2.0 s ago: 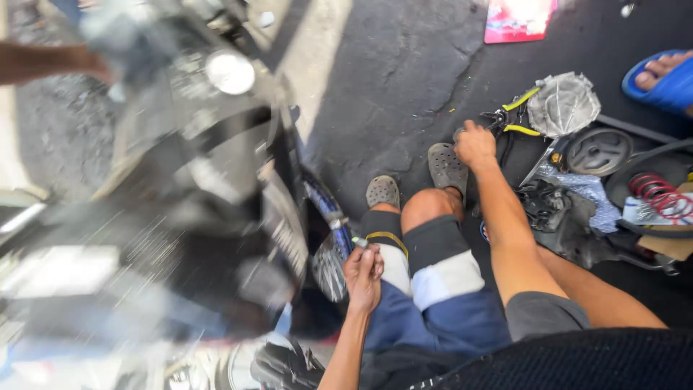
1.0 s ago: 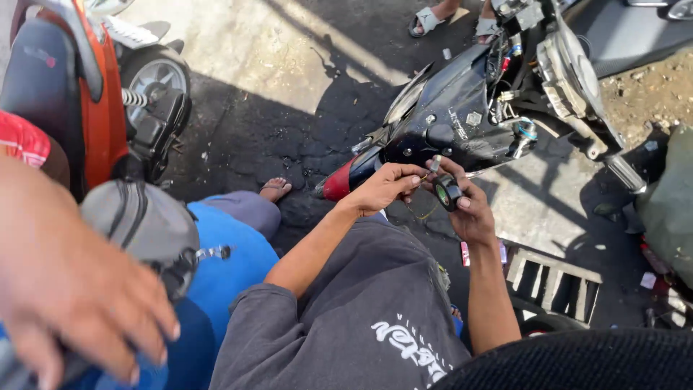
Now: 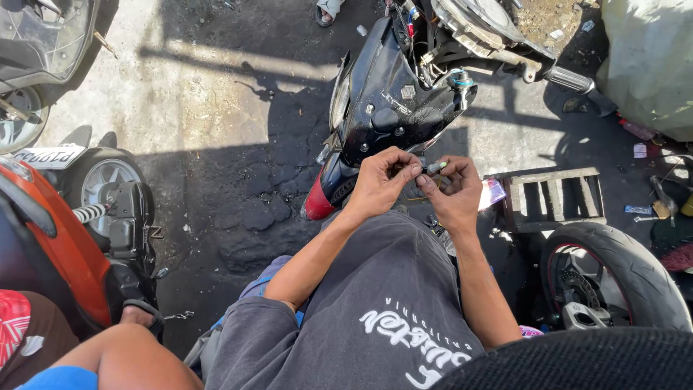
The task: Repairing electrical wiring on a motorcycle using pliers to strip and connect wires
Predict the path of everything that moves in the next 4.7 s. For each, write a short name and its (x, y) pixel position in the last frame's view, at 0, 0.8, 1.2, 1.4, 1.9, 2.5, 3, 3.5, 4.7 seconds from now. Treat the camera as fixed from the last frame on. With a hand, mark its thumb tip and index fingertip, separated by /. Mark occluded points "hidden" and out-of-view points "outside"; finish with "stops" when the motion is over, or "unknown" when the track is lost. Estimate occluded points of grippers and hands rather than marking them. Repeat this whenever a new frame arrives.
yellow wire with small bulb socket: (429, 170) (435, 142) (454, 154) (456, 169) (442, 167) (458, 185) (470, 207) (462, 194) (465, 171)
black electrical tape roll: (433, 182) (428, 166) (467, 196) (464, 212) (454, 217) (470, 201) (472, 190) (444, 174) (457, 188)
left hand: (419, 166)/(421, 166) (414, 159)/(412, 148) (435, 184)/(442, 170) (438, 193)/(449, 179) (429, 175)/(436, 171) (450, 189)/(451, 192) (461, 206)/(471, 203) (454, 199)/(448, 189) (451, 186)/(449, 179)
right hand: (420, 177)/(439, 170) (427, 188)/(452, 147) (445, 210)/(478, 178) (445, 222)/(474, 191) (443, 213)/(458, 209) (458, 199)/(476, 187) (461, 206)/(478, 187) (471, 213)/(502, 188) (447, 201)/(471, 172)

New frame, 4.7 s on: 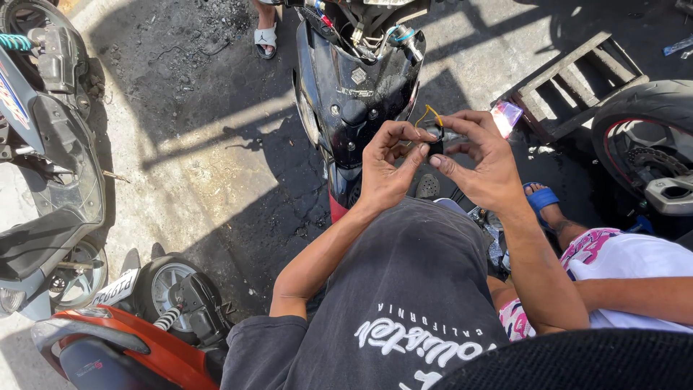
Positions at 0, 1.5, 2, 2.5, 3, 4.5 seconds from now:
yellow wire with small bulb socket: (432, 121) (445, 121) (445, 141) (446, 153) (455, 137) (448, 136)
black electrical tape roll: (435, 141) (435, 122) (432, 117) (426, 180) (432, 131) (436, 110)
left hand: (426, 143)/(419, 138) (443, 129)/(424, 87) (439, 132)/(431, 101) (432, 191)/(443, 170) (428, 152)/(440, 95) (423, 137)/(431, 83)
right hand: (431, 158)/(441, 118) (452, 120)/(443, 133) (439, 143)/(445, 138) (444, 156)/(448, 148) (449, 143)/(452, 131) (440, 142)/(449, 130)

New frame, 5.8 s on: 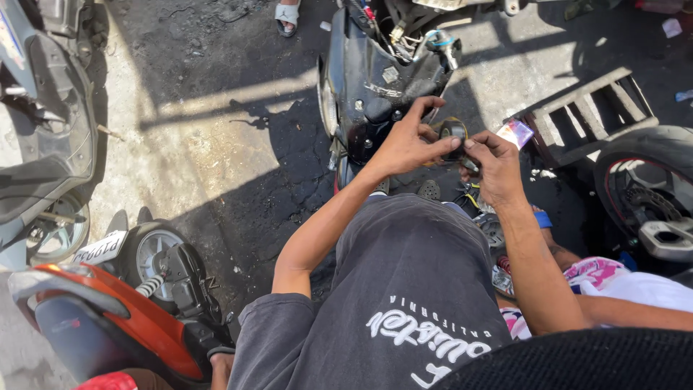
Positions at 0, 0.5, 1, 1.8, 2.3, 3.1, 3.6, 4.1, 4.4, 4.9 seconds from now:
yellow wire with small bulb socket: (463, 149) hidden hidden (448, 167) (431, 143) (425, 102) (440, 137) (440, 141) (444, 142) (449, 149)
black electrical tape roll: (453, 138) hidden hidden (465, 189) (451, 171) (450, 151) (450, 137) (468, 125) (466, 128) (458, 138)

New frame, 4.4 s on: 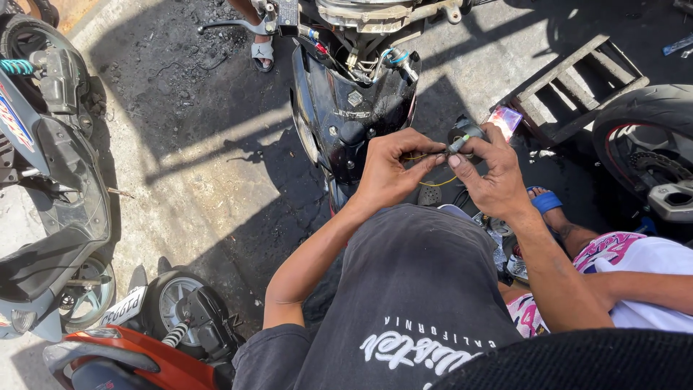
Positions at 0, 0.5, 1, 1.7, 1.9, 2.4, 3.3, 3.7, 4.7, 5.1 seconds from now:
yellow wire with small bulb socket: (446, 153) (453, 158) (449, 169) (463, 162) (461, 154) (457, 149) (452, 146) (438, 171) (429, 165) (425, 166)
black electrical tape roll: (466, 134) (460, 145) (461, 142) (478, 139) (476, 133) (474, 117) (477, 143) (462, 172) (446, 183) (446, 183)
left hand: (440, 155)/(445, 147) (443, 179)/(449, 159) (441, 167)/(441, 162) (453, 159)/(457, 157) (453, 161)/(453, 156) (438, 167)/(448, 174) (438, 162)/(444, 180) (432, 188)/(436, 183) (434, 172)/(433, 173) (431, 169)/(431, 174)
right hand: (452, 154)/(453, 156) (457, 152)/(451, 152) (454, 157)/(450, 164) (470, 149)/(462, 149) (466, 144)/(462, 147) (464, 123)/(465, 131) (474, 135)/(465, 135) (447, 175)/(446, 172) (452, 192)/(454, 177) (471, 195)/(474, 194)

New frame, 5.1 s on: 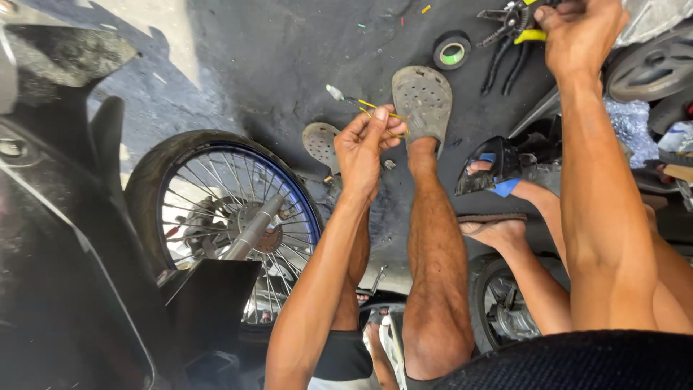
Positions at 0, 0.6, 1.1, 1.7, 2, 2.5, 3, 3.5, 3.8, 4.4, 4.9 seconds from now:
yellow wire with small bulb socket: (364, 104) (353, 95) (385, 192) (372, 192) (365, 181) (366, 345) hidden outside outside hidden outside
yellow-handled wire strippers: (520, 19) (510, 42) (492, 257) outside outside (594, 200) hidden outside hidden hidden hidden
left hand: (383, 111)/(393, 110) (373, 100)/(382, 95) (406, 210)/(421, 187) (401, 204)/(396, 199) (395, 194)/(390, 189) (414, 364)/(403, 345) unknown
right hand: (546, 10)/(555, 11) (501, 75)/(508, 10) (483, 293)/(472, 297) (554, 3)/outside (557, 13)/outside (586, 225)/(590, 191) unknown

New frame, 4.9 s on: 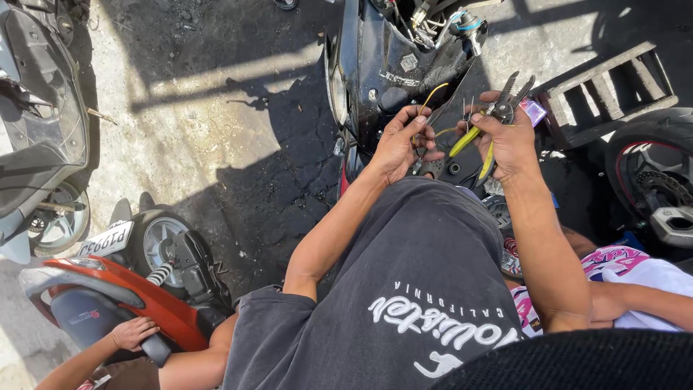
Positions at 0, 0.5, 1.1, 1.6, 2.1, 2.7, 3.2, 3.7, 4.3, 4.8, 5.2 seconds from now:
yellow wire with small bulb socket: (431, 106) (445, 111) (458, 120) (457, 119) (476, 116) (486, 137) (486, 137) (478, 150) (486, 152) (479, 164) (475, 163)
yellow-handled wire strippers: (499, 114) (485, 116) (507, 108) (509, 107) (531, 112) (492, 147) (505, 167) (481, 165) (483, 165) (487, 183) (483, 183)
left hand: (424, 119)/(430, 112) (442, 135)/(448, 113) (456, 141)/(462, 128) (442, 131)/(447, 102) (453, 125)/(458, 114) (472, 142)/(480, 134) (475, 139)/(481, 132) (474, 149)/(477, 144) (481, 153)/(476, 168) (486, 168)/(461, 176) (484, 184)/(474, 180)
right hand: (471, 118)/(481, 97) (458, 120)/(471, 100) (481, 107)/(492, 93) (476, 112)/(492, 92) (499, 107)/(514, 94) (479, 157)/(477, 136) (497, 174)/(491, 156) (479, 170)/(486, 144) (485, 171)/(483, 152) (471, 193)/(470, 184) (467, 200)/(469, 184)

